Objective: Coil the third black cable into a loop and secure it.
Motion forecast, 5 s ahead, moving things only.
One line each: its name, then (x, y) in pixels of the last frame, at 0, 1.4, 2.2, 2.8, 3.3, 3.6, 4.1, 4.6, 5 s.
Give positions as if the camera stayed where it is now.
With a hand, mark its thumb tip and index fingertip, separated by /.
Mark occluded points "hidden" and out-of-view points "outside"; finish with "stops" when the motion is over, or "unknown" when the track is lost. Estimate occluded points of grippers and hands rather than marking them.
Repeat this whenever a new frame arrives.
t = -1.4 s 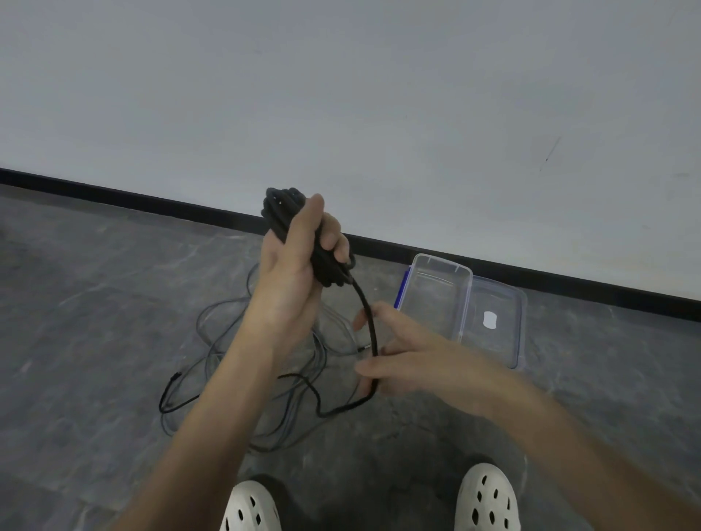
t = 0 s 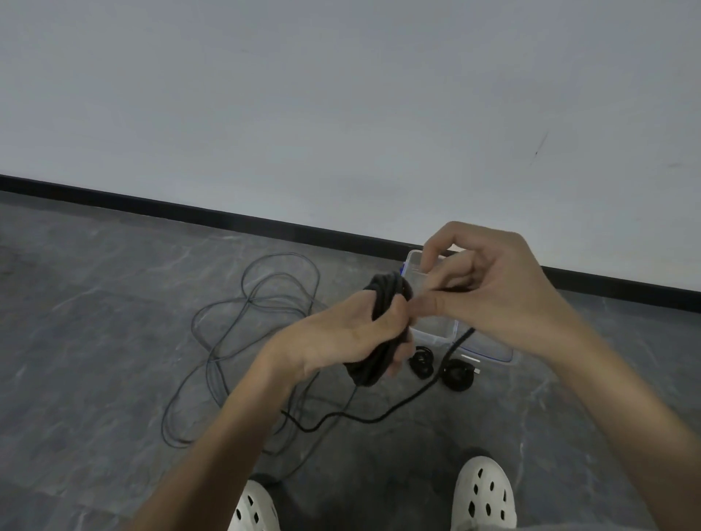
long black cable: (378, 334) (338, 251) (272, 225) (253, 222) (300, 246) (370, 312) (389, 305) (372, 286) (364, 277)
left hand: (429, 293)/(406, 347) (343, 221)/(331, 233) (297, 188)/(295, 213) (298, 192)/(298, 218) (355, 239)/(337, 284) (409, 302)/(385, 342) (424, 302)/(405, 324) (381, 257)/(380, 283) (381, 252)/(368, 266)
right hand: (403, 311)/(424, 278) (359, 308)/(349, 303) (343, 343)/(347, 352) (362, 351)/(341, 346) (375, 302)/(348, 310) (393, 278)/(405, 275) (428, 244)/(416, 252) (402, 255)/(393, 280) (391, 275)/(380, 294)

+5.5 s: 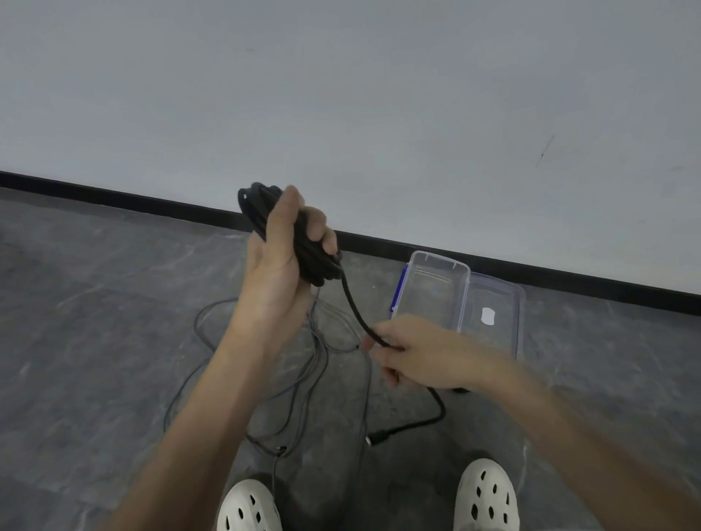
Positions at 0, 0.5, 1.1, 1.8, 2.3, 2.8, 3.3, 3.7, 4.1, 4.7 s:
long black cable: (296, 235) (285, 227) (337, 268) (299, 260) (360, 295) (359, 298) (353, 275) (330, 256) (313, 240) (251, 229)
left hand: (297, 191)/(305, 215) (327, 201)/(336, 249) (377, 251)/(360, 303) (295, 212)/(300, 237) (382, 269)/(370, 294) (388, 273)/(377, 298) (370, 250)/(362, 277) (329, 215)/(337, 242) (297, 198)/(305, 224) (285, 200)/(297, 244)
right hand: (369, 344)/(372, 359) (359, 364)/(351, 363) (406, 297)/(389, 280) (420, 340)/(406, 323) (438, 230)/(453, 227) (445, 219)/(430, 219) (404, 257)/(396, 284) (364, 316)/(362, 330) (365, 331)/(364, 353) (360, 351)/(376, 381)

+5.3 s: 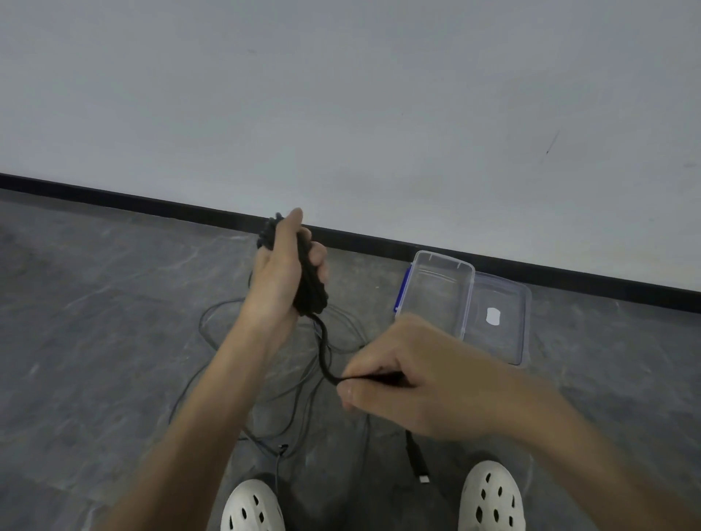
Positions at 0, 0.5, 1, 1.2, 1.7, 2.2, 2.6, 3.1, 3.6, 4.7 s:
long black cable: (302, 274) (360, 304) (382, 321) (383, 324) (354, 284) (321, 259) (314, 258) (299, 259) (293, 264) (333, 285)
left hand: (302, 210)/(312, 240) (367, 233)/(394, 312) (423, 306)/(405, 327) (414, 310)/(398, 331) (355, 250)/(342, 282) (298, 217)/(305, 247) (283, 213)/(293, 241) (254, 215)/(263, 241) (247, 223)/(255, 245) (318, 228)/(314, 244)
right hand: (339, 374)/(381, 398) (388, 293)/(375, 303) (412, 266)/(405, 258) (426, 269)/(412, 262) (408, 266)/(395, 283) (372, 286)/(370, 266) (378, 281)/(360, 279) (360, 309)/(353, 302) (332, 327)/(328, 338) (358, 331)/(373, 315)

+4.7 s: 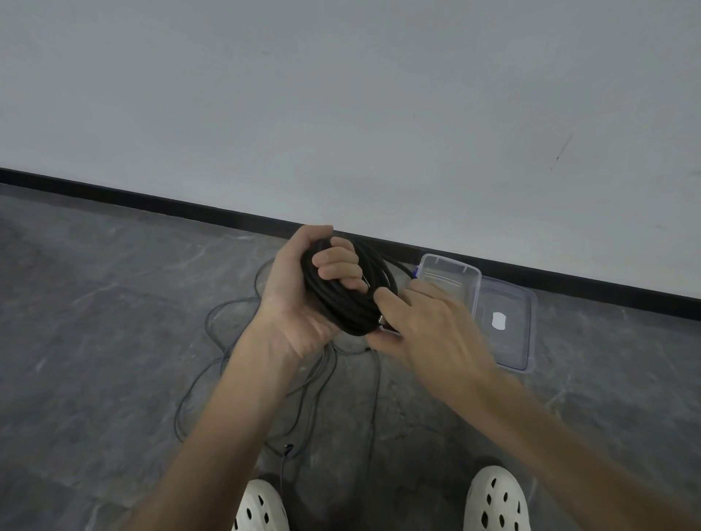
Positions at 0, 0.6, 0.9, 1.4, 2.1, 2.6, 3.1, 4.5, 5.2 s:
long black cable: (350, 287) (351, 289) (363, 290) (367, 286) (385, 316) (380, 298) (330, 255) (399, 316) (408, 313)
left hand: (337, 230)/(333, 246) (346, 230)/(347, 248) (347, 230)/(378, 266) (334, 233)/(361, 289) (382, 320)/(388, 279) (391, 279)/(385, 268) (323, 231)/(318, 239) (363, 228)/(388, 300) (380, 229)/(385, 305)
right hand: (373, 333)/(389, 317) (366, 343)/(378, 312) (365, 335)/(384, 305) (375, 331)/(389, 308) (398, 345)/(406, 344) (414, 288)/(401, 273) (472, 239)/(453, 240) (407, 282)/(391, 266) (409, 304)/(404, 262)

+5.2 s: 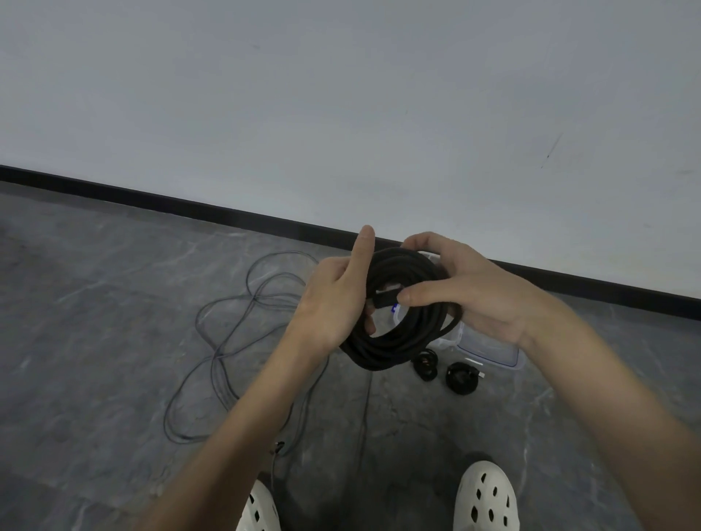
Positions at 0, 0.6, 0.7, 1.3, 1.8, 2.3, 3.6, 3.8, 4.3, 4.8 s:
long black cable: (396, 309) (399, 327) (398, 332) (395, 319) (401, 313) (421, 346) (365, 286) (365, 285) (373, 278) (381, 290)
left hand: (368, 224)/(374, 301) (396, 246)/(401, 303) (402, 252)/(400, 298) (422, 287)/(396, 278) (411, 274)/(413, 275) (441, 310)/(442, 316) (368, 233)/(351, 273) (367, 232)/(352, 272) (367, 227)/(362, 265) (379, 236)/(372, 268)
right hand: (397, 300)/(393, 258) (395, 308)/(383, 286) (395, 319)/(377, 304) (406, 275)/(385, 296) (400, 292)/(401, 298) (405, 304)/(404, 306) (392, 270)/(382, 255) (394, 268)/(387, 253) (406, 241)/(379, 245) (423, 239)/(401, 259)

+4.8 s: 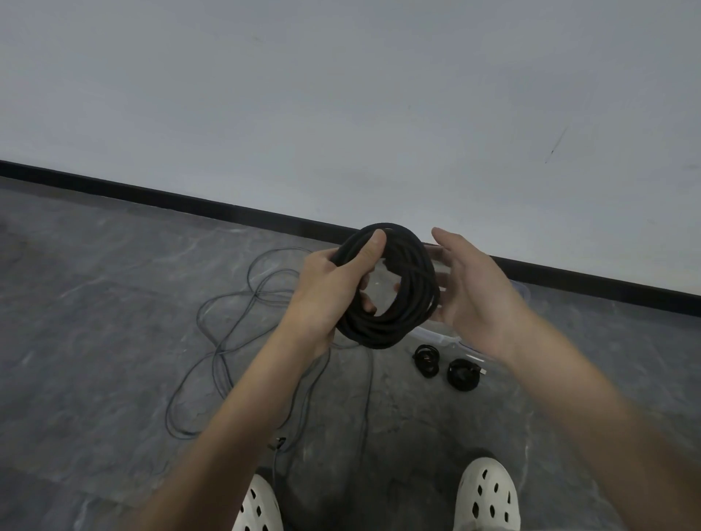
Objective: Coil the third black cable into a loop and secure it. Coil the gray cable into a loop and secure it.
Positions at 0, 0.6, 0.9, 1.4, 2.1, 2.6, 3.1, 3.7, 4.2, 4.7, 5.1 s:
long black cable: (384, 286) (379, 294) (380, 297) (400, 317) (434, 400) (422, 400) (419, 397) stops
gray cable: (260, 336) (260, 336) (260, 336) (260, 336) (260, 336) (260, 336) (260, 336) (260, 336) (278, 344) (268, 353) (268, 340)
left hand: (382, 231)/(375, 264) (375, 244)/(369, 279) (375, 257)/(367, 268) (388, 294)/(391, 291) (425, 392)/(422, 376) (409, 391)/(404, 372) (403, 386)/(395, 369) (332, 372)/(333, 358) (278, 412)/(284, 404) (308, 367)/(313, 362) (318, 277)/(342, 280)
right hand: (427, 235)/(405, 255) (404, 275)/(391, 281) (402, 289)/(396, 282) (423, 313)/(419, 312) (447, 398)/(449, 398) (433, 403)/(435, 397) (432, 397)/(446, 392) (362, 363)/(366, 358) (277, 458)/(277, 446) (316, 360)/(305, 356) (358, 284)/(363, 258)

